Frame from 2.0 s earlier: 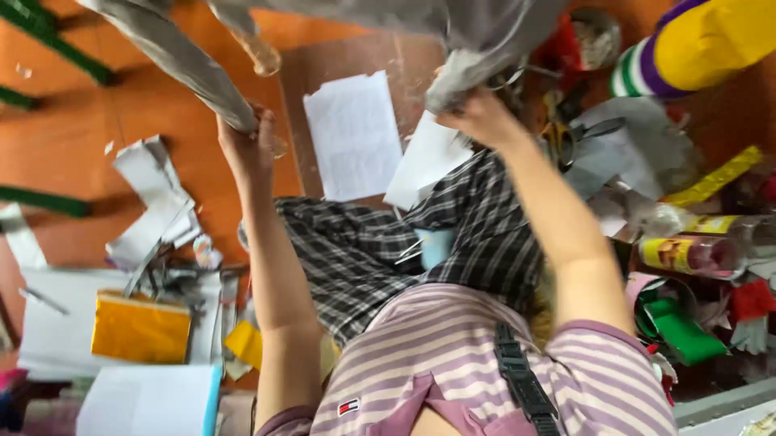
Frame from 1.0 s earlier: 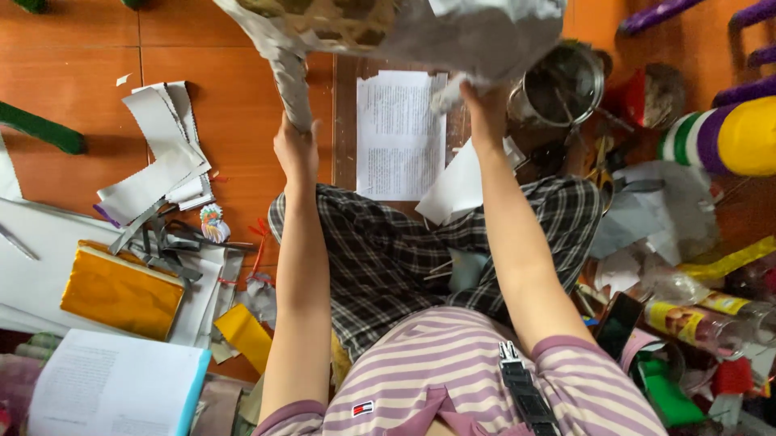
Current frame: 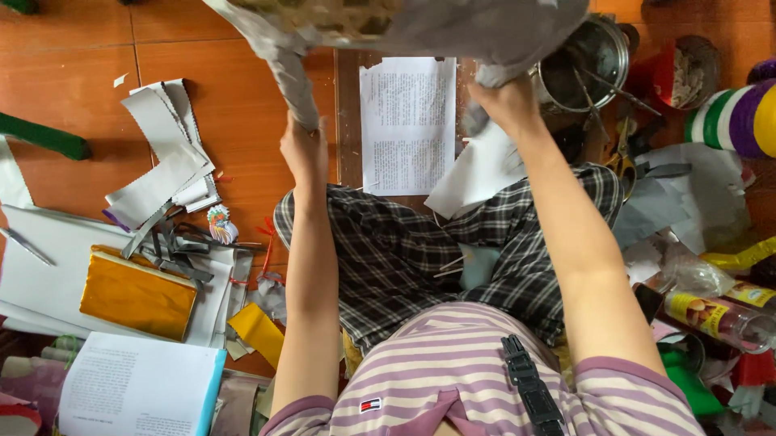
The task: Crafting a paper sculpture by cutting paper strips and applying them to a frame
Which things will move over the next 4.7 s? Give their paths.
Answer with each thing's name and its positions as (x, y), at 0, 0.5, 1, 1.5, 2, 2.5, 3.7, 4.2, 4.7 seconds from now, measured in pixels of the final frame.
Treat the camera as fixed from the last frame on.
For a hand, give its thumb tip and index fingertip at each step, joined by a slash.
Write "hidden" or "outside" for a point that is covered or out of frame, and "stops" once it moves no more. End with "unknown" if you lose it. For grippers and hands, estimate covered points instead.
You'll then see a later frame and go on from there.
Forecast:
paper-covered bamboo animal frame: (400, 24) (399, 25) (387, 5) outside (400, 13) (396, 14) (395, 54) stops
left hand: (325, 116)/(301, 106) (329, 128)/(295, 107) (256, 61)/(238, 24) (239, 43)/(218, 6) (268, 51)/(250, 19) (317, 133)/(298, 116) (294, 172)/(283, 171) (265, 315)/(256, 305) outside
right hand: (468, 88)/(476, 88) (466, 75)/(493, 43) (458, 78)/(479, 53) (488, 84)/(500, 50) (456, 84)/(475, 78) (448, 107)/(478, 88) (455, 142)/(460, 145) unknown

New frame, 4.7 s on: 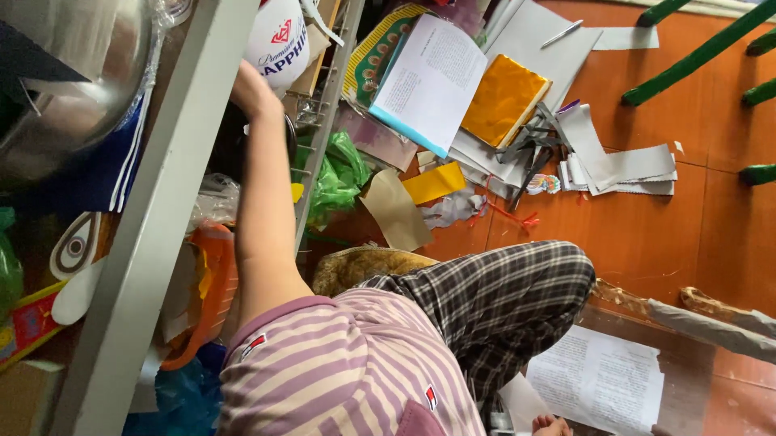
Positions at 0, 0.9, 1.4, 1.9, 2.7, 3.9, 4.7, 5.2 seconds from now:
white plastic tub of paper scraps: (276, 42) (391, 77) (463, 170) (460, 176) stops
long white paper strip: hidden hidden hidden hidden (440, 125) (639, 302) (624, 271) (603, 250)
left hand: (224, 43)/(216, 40) (371, 70)/(362, 42) (430, 169)/(440, 148) (435, 159)/(426, 155) (444, 107)/(451, 104) (597, 209)/(605, 206) (660, 224)/(666, 224) (639, 219)/(648, 216)
right hand: (567, 419)/(550, 416) (561, 415)/(559, 415) (555, 415)/(554, 415) (552, 417)/(552, 415) (556, 420)/(556, 418) outside (613, 313)/(640, 311) (620, 284)/(635, 286)

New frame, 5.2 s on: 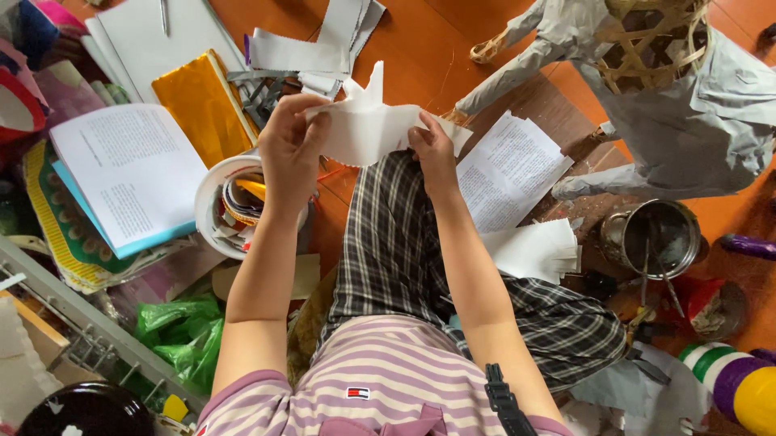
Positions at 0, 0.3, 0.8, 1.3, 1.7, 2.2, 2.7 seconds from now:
paper-covered bamboo animal frame: (661, 97) (661, 97) (661, 97) (661, 97) (661, 97) (665, 67) (705, 68)
long white paper strip: (370, 131) (349, 121) (573, 256) outside (487, 401) (486, 318) (486, 318)
folded white paper strip: (367, 90) (335, 80) (334, 117) stops
left hand: (325, 116)/(327, 105) (276, 106)/(259, 87) (478, 242)/(495, 225) (487, 313)/(488, 313) (486, 243)/(490, 233) (470, 121)/(457, 107) (432, 86)/(428, 58)
right hand: (413, 128)/(424, 112) (414, 125)/(418, 122) (682, 308)/(672, 303) unknown

